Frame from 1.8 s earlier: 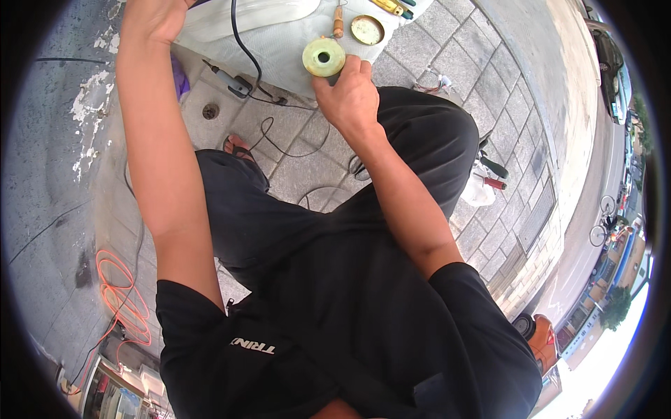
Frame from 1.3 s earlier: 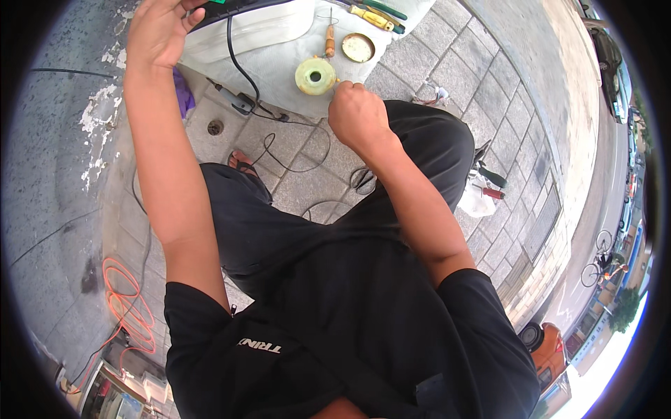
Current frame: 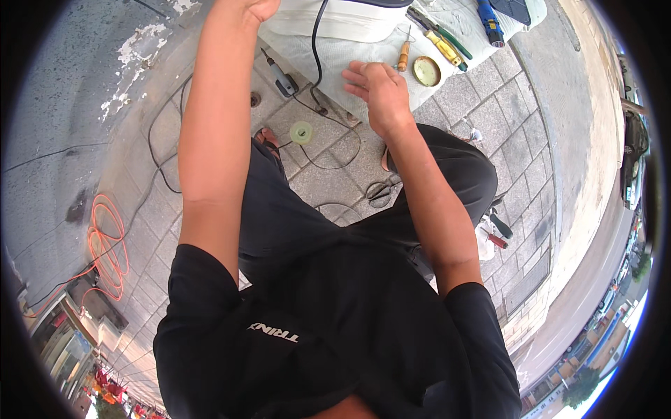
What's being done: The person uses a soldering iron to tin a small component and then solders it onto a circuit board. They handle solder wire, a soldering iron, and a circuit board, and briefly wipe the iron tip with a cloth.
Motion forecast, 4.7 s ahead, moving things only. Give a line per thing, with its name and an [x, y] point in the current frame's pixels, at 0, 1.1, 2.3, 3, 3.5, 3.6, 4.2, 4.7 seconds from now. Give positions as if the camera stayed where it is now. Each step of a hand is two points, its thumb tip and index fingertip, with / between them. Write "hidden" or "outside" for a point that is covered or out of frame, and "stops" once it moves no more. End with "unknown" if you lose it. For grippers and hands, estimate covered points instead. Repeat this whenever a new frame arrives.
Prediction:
pale green solder wire spool: [301, 133] hidden hidden [378, 57] [375, 56] [375, 56] [370, 65] [370, 65]
right hand: [369, 67]/[355, 68] [285, 161]/[278, 145] [352, 83]/[354, 66] [360, 96]/[359, 89] [373, 103]/[369, 97] [373, 104]/[369, 98] [361, 133]/[341, 124] [286, 100]/[295, 96]

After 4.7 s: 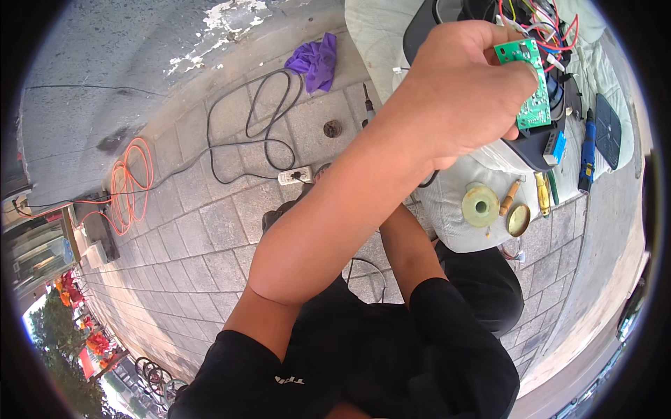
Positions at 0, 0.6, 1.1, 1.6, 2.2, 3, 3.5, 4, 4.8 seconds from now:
green circuit board: [526, 84] [530, 107] hidden hidden hidden hidden hidden hidden hidden
gray soldering gun: [370, 113] [387, 230] [444, 317] [443, 299] [442, 297] [443, 298] [443, 299] [444, 299] [453, 310]
left hand: [530, 79]/[534, 64] [540, 66]/[543, 64] [517, 36]/[517, 41] [519, 32]/[519, 39] stops
right hand: [365, 146]/[375, 144] [384, 233]/[402, 218] [449, 298]/[437, 288] [446, 278]/[430, 276] [446, 277]/[430, 275] unknown

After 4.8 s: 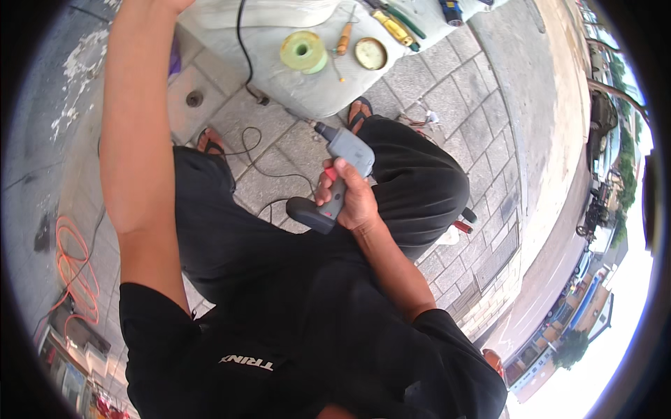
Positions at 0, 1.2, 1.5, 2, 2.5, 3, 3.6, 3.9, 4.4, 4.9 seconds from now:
gray soldering gun: [342, 168] [500, 80] outside hidden hidden hidden hidden hidden hidden hidden
right hand: [338, 160]/[326, 167] [487, 81]/[460, 69] outside unknown

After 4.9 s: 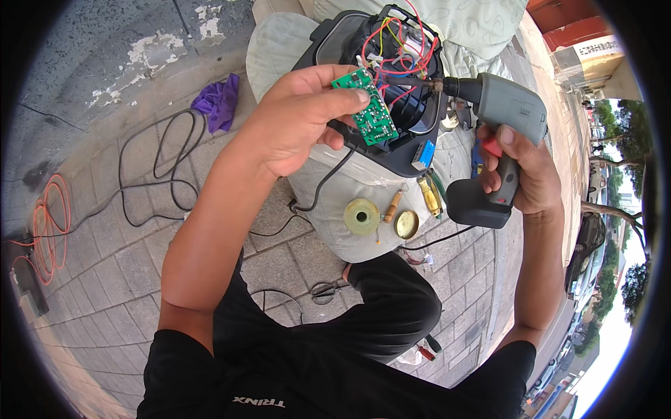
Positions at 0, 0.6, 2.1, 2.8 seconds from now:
right hand: [503, 127]/[485, 130] [502, 127]/[484, 131] [507, 133]/[488, 135] [511, 145]/[489, 142]

